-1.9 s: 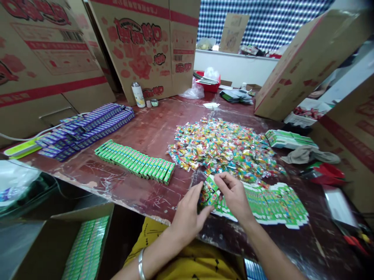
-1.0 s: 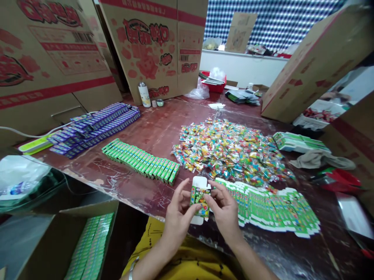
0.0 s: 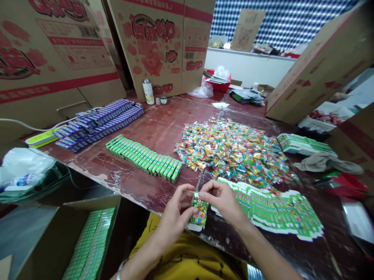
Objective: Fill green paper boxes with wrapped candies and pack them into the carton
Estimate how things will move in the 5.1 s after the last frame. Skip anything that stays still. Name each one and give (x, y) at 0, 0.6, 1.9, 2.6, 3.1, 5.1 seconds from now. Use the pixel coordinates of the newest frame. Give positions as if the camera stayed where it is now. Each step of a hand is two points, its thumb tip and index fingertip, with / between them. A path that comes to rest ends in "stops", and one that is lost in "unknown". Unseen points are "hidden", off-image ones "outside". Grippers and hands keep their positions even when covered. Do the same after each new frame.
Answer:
small green paper box: (199, 212) (196, 209) (195, 195) (200, 202) (201, 206) (180, 173)
left hand: (197, 209)/(195, 191) (195, 204)/(191, 195) (193, 202)/(195, 186) (202, 207)/(194, 190) (200, 212)/(196, 186) (233, 226)/(221, 195)
right hand: (200, 193)/(203, 194) (204, 178)/(204, 184) (197, 178)/(195, 179) (205, 191)/(205, 187) (200, 189)/(204, 193) unknown

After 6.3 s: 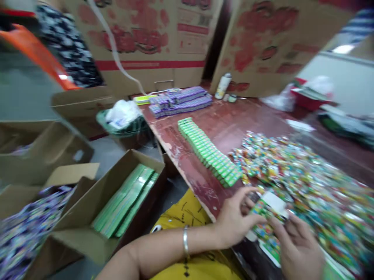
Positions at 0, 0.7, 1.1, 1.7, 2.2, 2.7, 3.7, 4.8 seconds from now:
small green paper box: (268, 215) (280, 238) (279, 237) (268, 231) (253, 204) (263, 211) (279, 233) (263, 220)
wrapped candy: hidden hidden hidden (262, 185) (275, 192) (282, 208) hidden hidden
left hand: (270, 227)/(259, 195) (274, 232)/(265, 211) (270, 233)/(273, 212) (261, 221)/(249, 209) (247, 208)/(246, 204) (254, 217)/(254, 211) (275, 234)/(264, 211) (261, 218)/(257, 202)
right hand: (271, 219)/(281, 209) (288, 222)/(288, 225) (282, 218)/(283, 226) (260, 190)/(262, 189) (282, 189)/(277, 184) (291, 205)/(286, 209) (281, 218)/(280, 216) (259, 235)/(262, 201)

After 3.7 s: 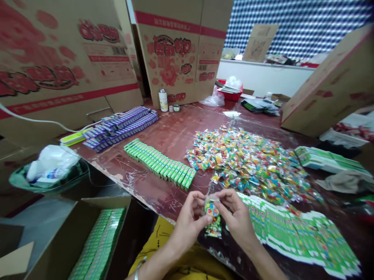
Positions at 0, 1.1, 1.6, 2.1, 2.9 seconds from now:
small green paper box: (213, 215) (205, 210) (195, 182) (194, 182) hidden
left hand: (214, 218)/(206, 201) (207, 208)/(203, 195) (152, 165)/(150, 162) (139, 146)/(136, 141) (132, 157)/(122, 145)
right hand: (215, 201)/(217, 198) (212, 224)/(203, 193) (192, 192)/(199, 174) (196, 180)/(199, 171) (192, 186)/(191, 173)

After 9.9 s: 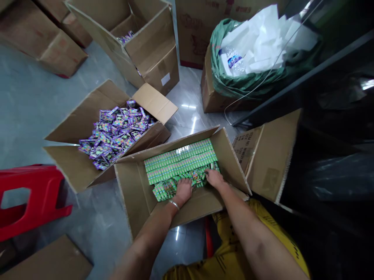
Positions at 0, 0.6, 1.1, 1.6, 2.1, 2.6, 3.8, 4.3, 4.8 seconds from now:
row of filled green boxes: (186, 183) (185, 182) (186, 203) hidden hidden hidden hidden (188, 239) (188, 239)
left hand: (195, 186)/(193, 182) (197, 183)/(194, 179) (177, 185)/(175, 185) unknown
right hand: (207, 175)/(208, 172) (205, 178)/(207, 174) (221, 200)/(218, 196) unknown

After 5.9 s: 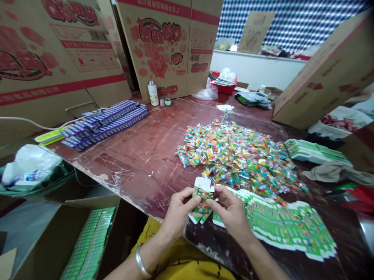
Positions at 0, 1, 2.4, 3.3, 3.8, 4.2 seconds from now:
small green paper box: (203, 196) (196, 213) (171, 186) (191, 190) (195, 197) (195, 199)
wrapped candy: hidden (206, 173) (206, 173) (194, 182) hidden hidden
left hand: (202, 197)/(204, 192) (197, 210)/(194, 192) (171, 196)/(171, 189) (188, 198)/(191, 188) (193, 204)/(191, 184) (195, 206)/(195, 188)
right hand: (209, 198)/(210, 188) (200, 199)/(203, 199) (209, 178)/(207, 178) (197, 178)/(195, 182) (198, 192)/(197, 191) (200, 192)/(198, 191)

